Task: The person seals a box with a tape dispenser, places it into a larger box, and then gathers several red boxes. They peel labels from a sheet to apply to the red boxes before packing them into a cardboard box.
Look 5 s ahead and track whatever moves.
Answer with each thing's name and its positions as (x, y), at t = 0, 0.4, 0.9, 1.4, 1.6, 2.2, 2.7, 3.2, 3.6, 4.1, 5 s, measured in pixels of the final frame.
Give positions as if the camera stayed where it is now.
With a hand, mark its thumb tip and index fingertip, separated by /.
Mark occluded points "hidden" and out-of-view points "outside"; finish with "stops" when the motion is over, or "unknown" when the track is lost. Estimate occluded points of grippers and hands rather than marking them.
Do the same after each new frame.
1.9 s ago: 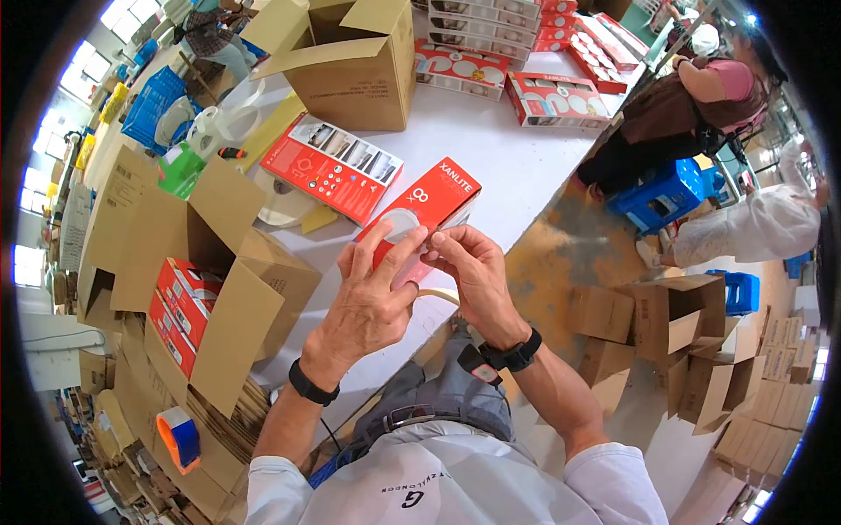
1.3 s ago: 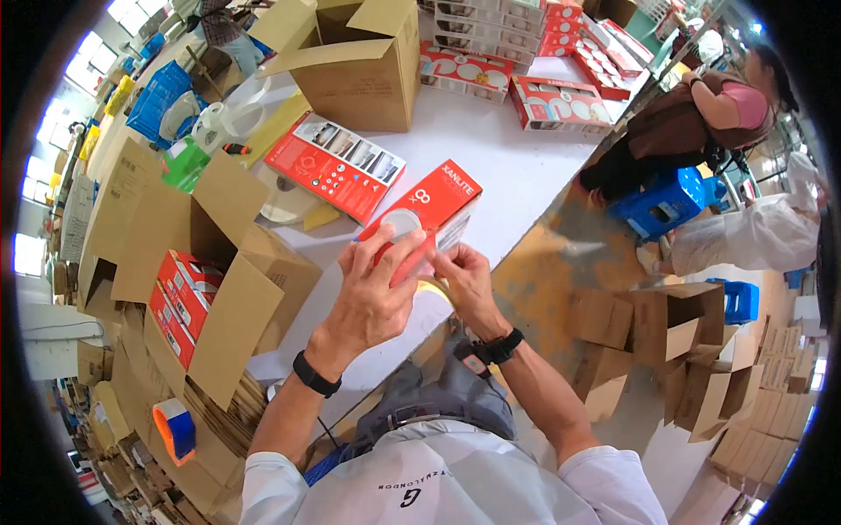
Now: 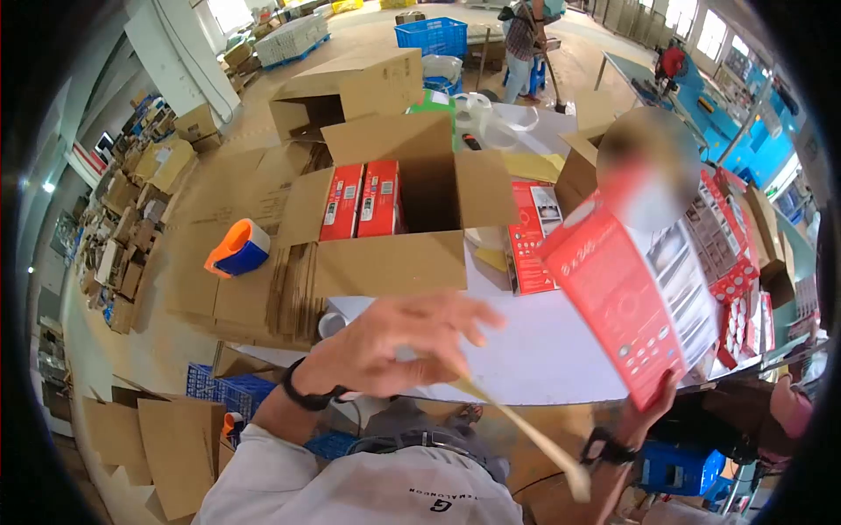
red Xanlite product box: (633, 286) (525, 169) (444, 148) (401, 196) (400, 197) (415, 196) stops
yellow label sheet: (519, 423) (374, 324) (364, 332) (362, 327) (360, 334) (501, 362) (499, 379) (486, 384) (483, 376) (491, 365) (497, 361)
left hand: (451, 379)/(457, 376) (341, 317)/(343, 317) (336, 302)/(343, 307) (334, 295)/(340, 296) (336, 298)/(343, 294) (477, 349)/(476, 350) (499, 385)/(496, 379) (489, 409)/(491, 399) (488, 401)/(491, 389) stops
right hand: (674, 376)/(669, 352) (605, 179)/(651, 134) (431, 111)/(477, 87) (380, 206)/(418, 183) (375, 208)/(418, 180) (542, 409)/(531, 404) (516, 404)/(503, 402) (507, 408)/(497, 409) (515, 412)/(511, 411) (500, 410)/(506, 406) (500, 403)/(503, 403)

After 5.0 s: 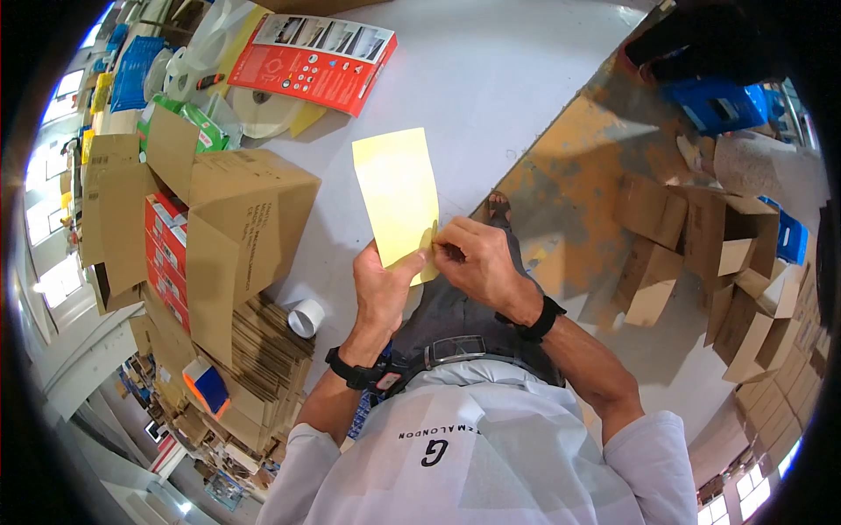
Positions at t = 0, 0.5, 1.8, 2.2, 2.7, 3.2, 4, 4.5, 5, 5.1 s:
red Xanlite product box: (313, 62) (313, 62) (313, 62) (313, 62) (313, 62) (302, 59) (354, 104) (400, 153) stops
yellow label sheet: (397, 201) (398, 196) (334, 246) stops
clear round sticker: hidden hidden (397, 170) (390, 168) (426, 119) (366, 16) (467, 113) (440, 211) (421, 205) (422, 205)
left hand: (422, 253)/(416, 232) (404, 238)/(397, 213) (359, 170)/(398, 199) (380, 165)/(389, 170) (416, 127)/(415, 120) (302, 81)/(306, 93) (333, 145)/(242, 141) (387, 222)/(358, 187) (392, 215)/(372, 192) (396, 215)/(380, 196)
right hand: (440, 248)/(442, 245) (443, 232)/(443, 236) (434, 184)/(426, 183) (443, 159)/(446, 141) (436, 106)/(436, 115) (359, 20)/(365, 23) (465, 129)/(464, 126) (464, 202)/(454, 202) (446, 201)/(435, 199) (445, 199)/(434, 198)

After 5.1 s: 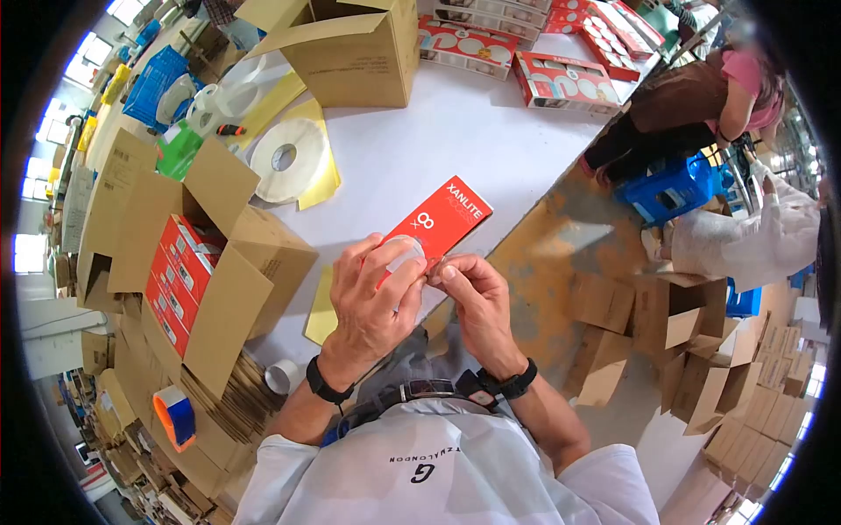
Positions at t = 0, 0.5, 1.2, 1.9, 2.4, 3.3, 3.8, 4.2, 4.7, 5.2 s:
red Xanlite product box: (426, 235) (430, 237) (432, 233) (367, 154) (158, 210) (169, 238) (199, 229) stops
yellow label sheet: (321, 310) (321, 310) (321, 310) (321, 310) (321, 310) (321, 310) (321, 310) (318, 335) (301, 360) (274, 386)
left hand: (414, 278)/(418, 260) (417, 279)/(425, 262) (430, 281)/(426, 259) (143, 286)/(139, 240) (215, 317)/(189, 281) (214, 319)/(188, 284) (191, 336)/(171, 304) (295, 394)/(278, 386) (307, 388)/(301, 379) (195, 373)/(185, 360)
right hand: (448, 271)/(440, 270) (450, 274)/(442, 271) (442, 266)/(440, 270) (546, 162)/(537, 122) (122, 249)/(83, 114) (130, 265)/(122, 220) (317, 401)/(298, 386) (356, 362)/(332, 342) (336, 374)/(318, 367) (210, 235)/(220, 212)

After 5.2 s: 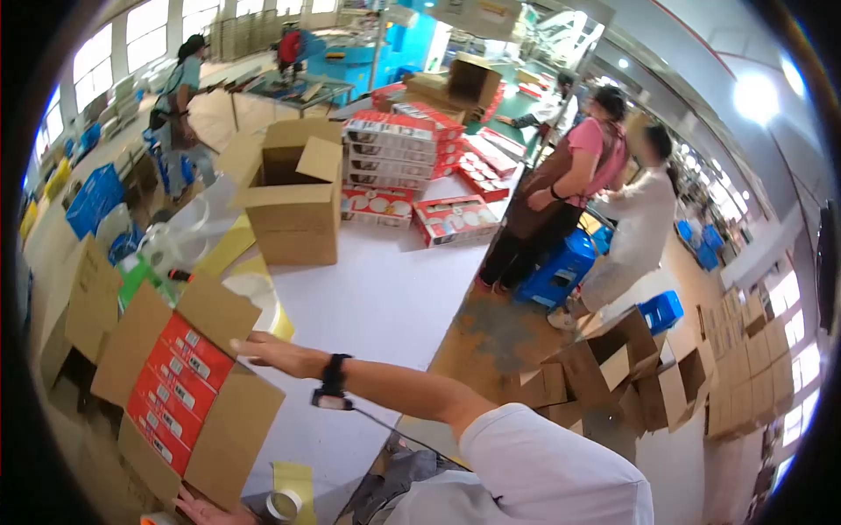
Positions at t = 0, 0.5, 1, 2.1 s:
red Xanlite product box: (181, 375) (197, 381) (291, 368) (264, 358)
red Xanlite product box: (197, 350) (212, 354) (317, 343) hidden
brown cardboard carton: (191, 396) (206, 405) (286, 392) (278, 379)
left hand: (198, 489)/(183, 478) (173, 474)/(172, 450) (259, 474)/(241, 450) (244, 424)/(200, 403)
right hand: (234, 345)/(226, 334) (228, 347)/(220, 339) (338, 382)/(322, 327) (298, 322)/(289, 308)

